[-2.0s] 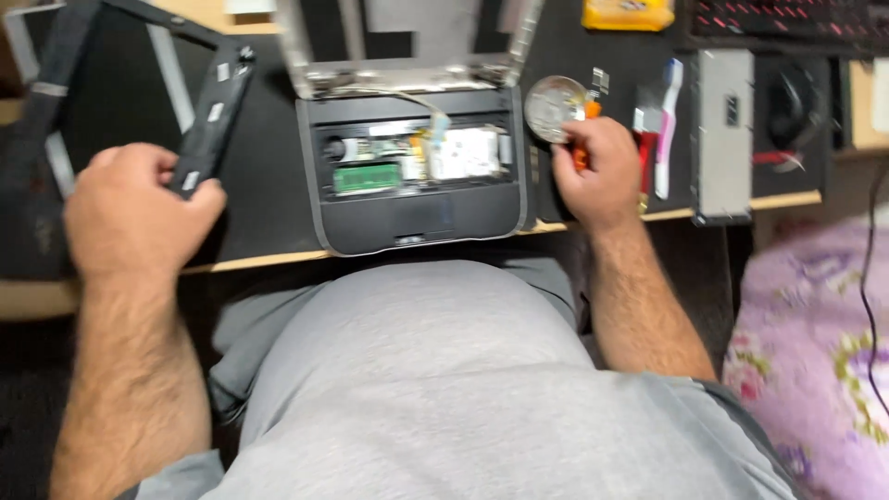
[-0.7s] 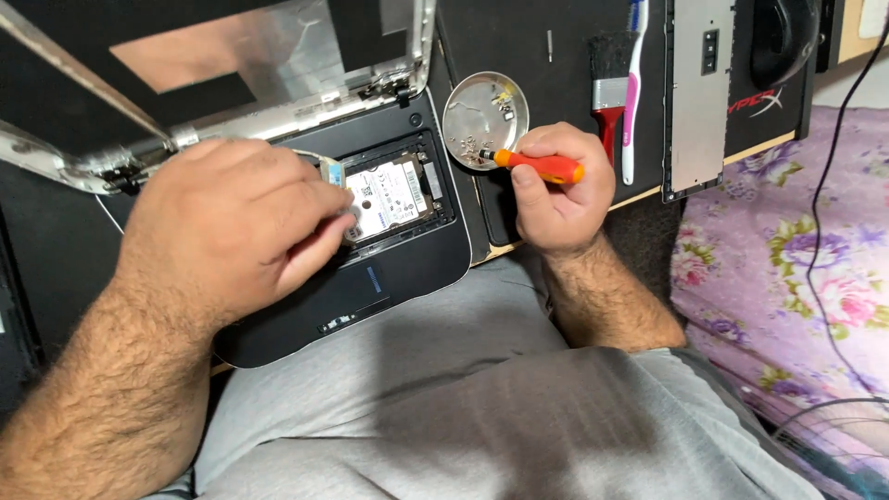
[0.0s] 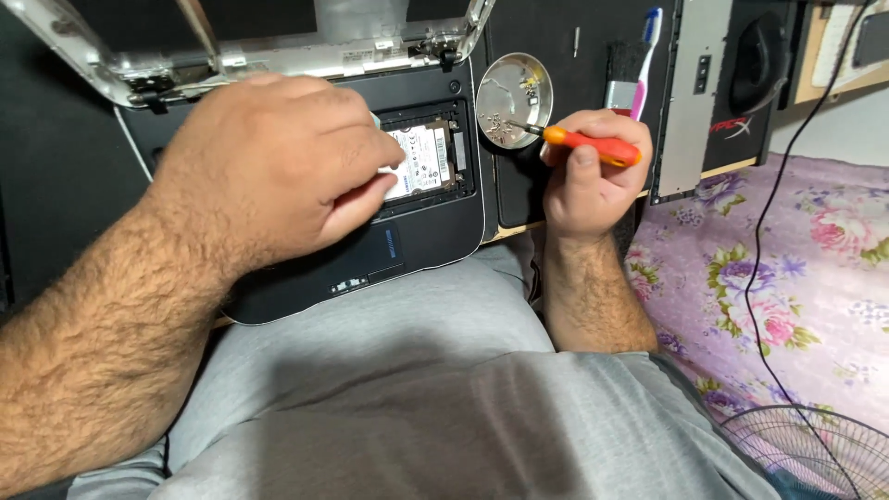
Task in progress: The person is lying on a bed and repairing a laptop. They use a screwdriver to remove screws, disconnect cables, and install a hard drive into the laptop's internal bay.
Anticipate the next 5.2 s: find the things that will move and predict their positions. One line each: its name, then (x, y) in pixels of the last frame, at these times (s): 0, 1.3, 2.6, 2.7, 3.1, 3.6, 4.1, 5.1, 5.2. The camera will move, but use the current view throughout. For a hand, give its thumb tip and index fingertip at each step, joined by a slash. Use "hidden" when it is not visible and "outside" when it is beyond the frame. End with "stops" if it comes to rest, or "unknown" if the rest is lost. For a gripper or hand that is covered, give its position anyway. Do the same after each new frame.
orange and red screwdriver: (572, 142) (520, 274) (538, 210) (527, 202) (508, 188) (501, 184) (489, 189) (482, 194) (484, 197)
left hand: (388, 163)/(376, 166) (418, 225)/(427, 227) (402, 248)/(398, 207) (399, 255)/(396, 211) (399, 248)/(400, 198) stops
right hand: (584, 144)/(588, 133) (519, 294)/(532, 268) (537, 213)/(609, 190) (527, 202)/(587, 181) (502, 190)/(545, 162) (498, 185)/(538, 156) (483, 194)/(508, 189) (498, 196)/(502, 194) (477, 196)/(511, 207)

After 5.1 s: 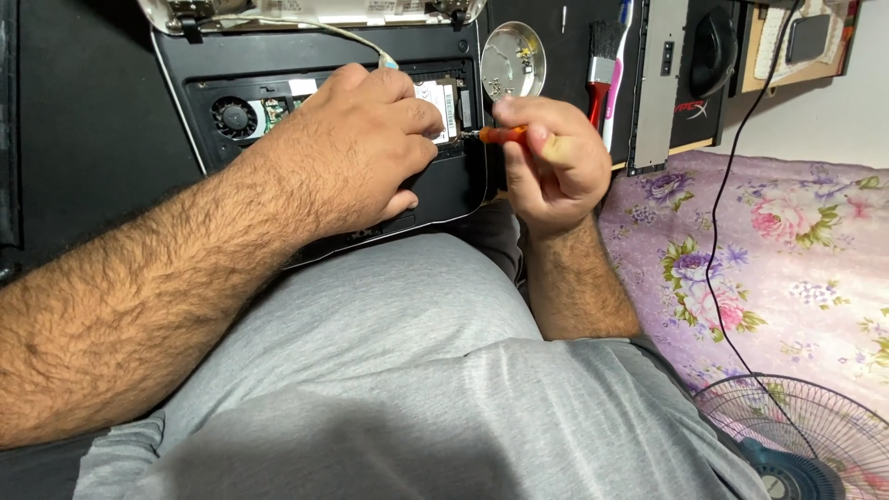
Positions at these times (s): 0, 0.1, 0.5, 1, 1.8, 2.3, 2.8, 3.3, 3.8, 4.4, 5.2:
orange and red screwdriver: (503, 135) (505, 137) (500, 137) (511, 123) (516, 134) (504, 140) (506, 143) (508, 140) (512, 151) (572, 83) (555, 143)
left hand: (411, 205)/(408, 162) (411, 205)/(410, 160) (408, 206)/(411, 161) (409, 206)/(411, 159) (412, 199)/(411, 159) (412, 202)/(410, 159) (408, 204)/(415, 157) (407, 204)/(417, 154) (406, 206)/(418, 153) (406, 207)/(419, 156) (434, 179)/(441, 126)
right hand: (514, 140)/(524, 130) (496, 139)/(531, 142) (488, 144)/(531, 152) (517, 148)/(541, 94) (513, 142)/(538, 104) (494, 137)/(508, 132) (495, 139)/(525, 160) (496, 140)/(532, 143) (495, 154)/(524, 161) (571, 87)/(614, 74) (556, 152)/(614, 136)

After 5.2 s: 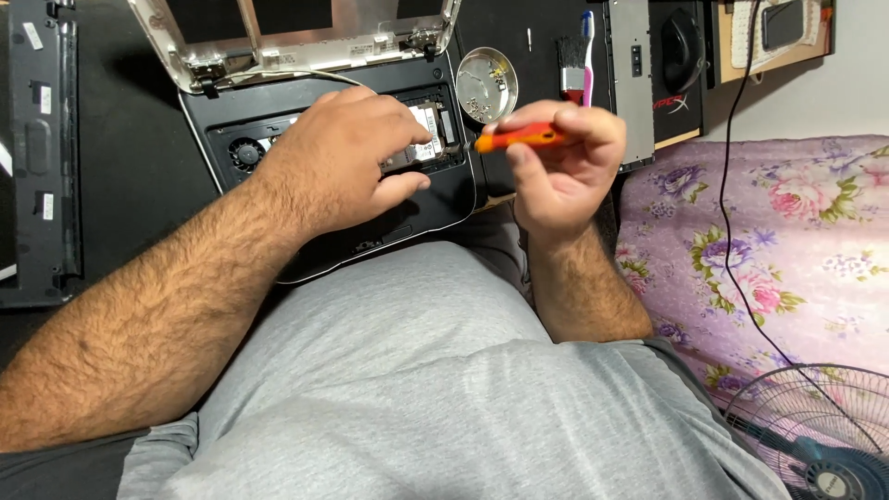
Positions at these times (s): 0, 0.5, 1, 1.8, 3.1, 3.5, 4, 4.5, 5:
orange and red screwdriver: (514, 137) (494, 164) (494, 172) (490, 172) (489, 176) (483, 172) (489, 163) (487, 173) (491, 175)
left hand: (424, 186)/(425, 141) (430, 179)/(427, 175) (425, 184)/(418, 180) (423, 179)/(422, 177) (425, 181)/(422, 183) (421, 180)/(417, 183) (425, 176)/(426, 174) stops
right hand: (518, 146)/(561, 124) (498, 175)/(541, 146) (493, 182)/(538, 157) (488, 181)/(529, 159) (488, 185)/(531, 164) (483, 181)/(525, 157) (488, 173)/(532, 150) (486, 183)/(530, 163) (494, 184)/(539, 164)

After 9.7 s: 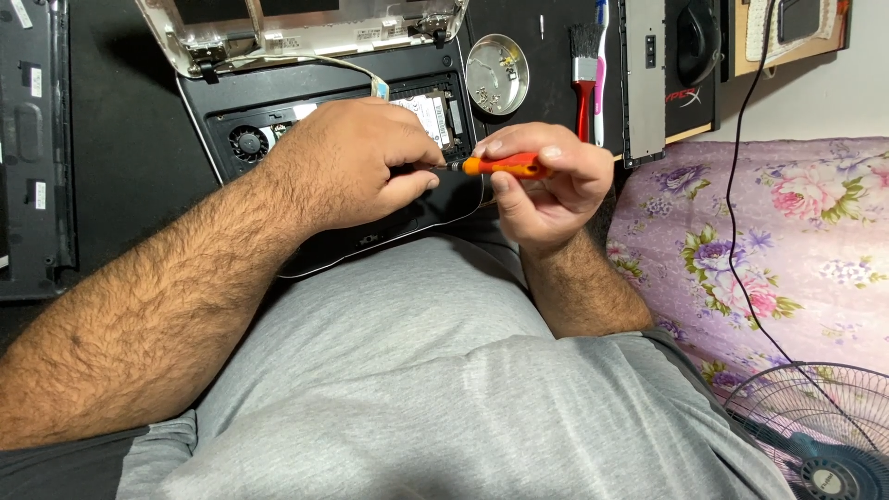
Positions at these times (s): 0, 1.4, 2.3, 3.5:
right hand: (501, 173)/(550, 154) (516, 168)/(567, 144) (507, 174)/(559, 158) (489, 179)/(542, 157)

